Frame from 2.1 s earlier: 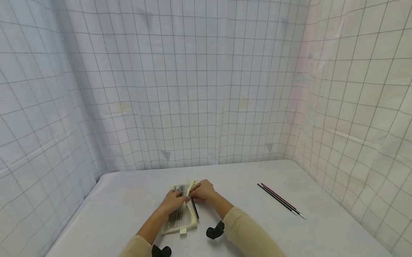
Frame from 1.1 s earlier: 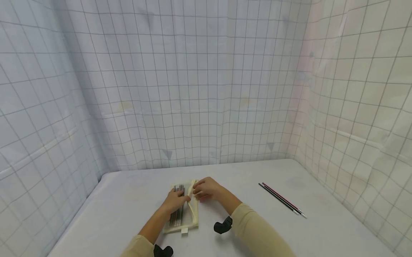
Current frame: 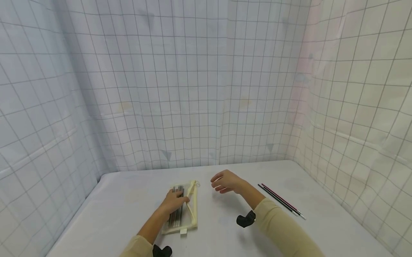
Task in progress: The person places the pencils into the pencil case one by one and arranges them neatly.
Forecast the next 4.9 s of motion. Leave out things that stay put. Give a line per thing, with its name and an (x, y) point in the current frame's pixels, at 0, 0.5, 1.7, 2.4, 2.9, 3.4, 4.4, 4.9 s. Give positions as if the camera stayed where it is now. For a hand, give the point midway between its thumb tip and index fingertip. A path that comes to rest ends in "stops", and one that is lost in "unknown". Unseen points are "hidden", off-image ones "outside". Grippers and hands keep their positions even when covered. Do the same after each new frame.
red paintbrush: (281, 198) (281, 198) (281, 198) (281, 198) (281, 198) (282, 195) (263, 191) (252, 195)
right hand: (205, 184) (218, 180) (252, 178) (269, 189) (270, 194) (269, 192) (251, 186) (241, 187)

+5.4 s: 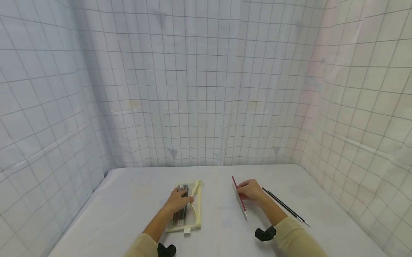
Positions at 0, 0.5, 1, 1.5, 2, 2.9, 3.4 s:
red paintbrush: (239, 198) (220, 202) (204, 204) (193, 201) hidden hidden hidden
right hand: (231, 190) (210, 194) (195, 197) (185, 196) (187, 196) (195, 192) unknown

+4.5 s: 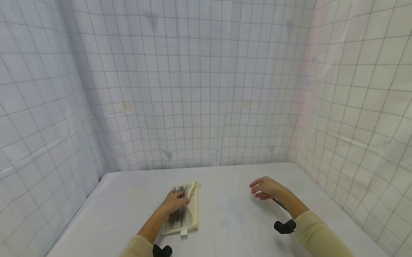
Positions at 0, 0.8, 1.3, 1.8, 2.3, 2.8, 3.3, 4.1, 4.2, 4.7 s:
black paintbrush with white tip: hidden (284, 205) (284, 205) (285, 204) (284, 201) (278, 198) (264, 197) (236, 202) (232, 202) (218, 204)
right hand: (244, 188) (270, 195) (272, 199) (273, 199) (272, 195) (264, 190) (253, 190) (225, 194) (222, 194) (208, 196)

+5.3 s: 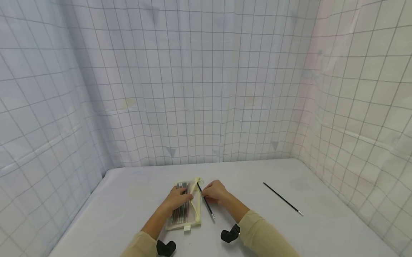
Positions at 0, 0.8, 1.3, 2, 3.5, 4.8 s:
black paintbrush with white tip: (206, 202) (193, 198) hidden hidden hidden hidden
right hand: (196, 194) (187, 193) (188, 190) (201, 190) (242, 185) (270, 193)

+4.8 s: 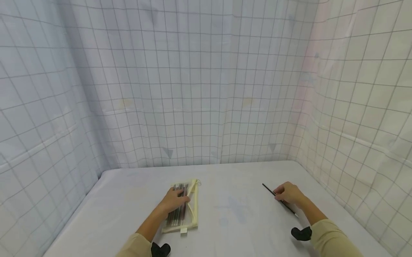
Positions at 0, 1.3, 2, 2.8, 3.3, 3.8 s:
thin black paintbrush with white tip: (281, 200) (262, 197) (240, 198) (215, 202) (202, 202) hidden
right hand: (268, 195) (249, 192) (228, 192) (203, 197) (190, 197) unknown

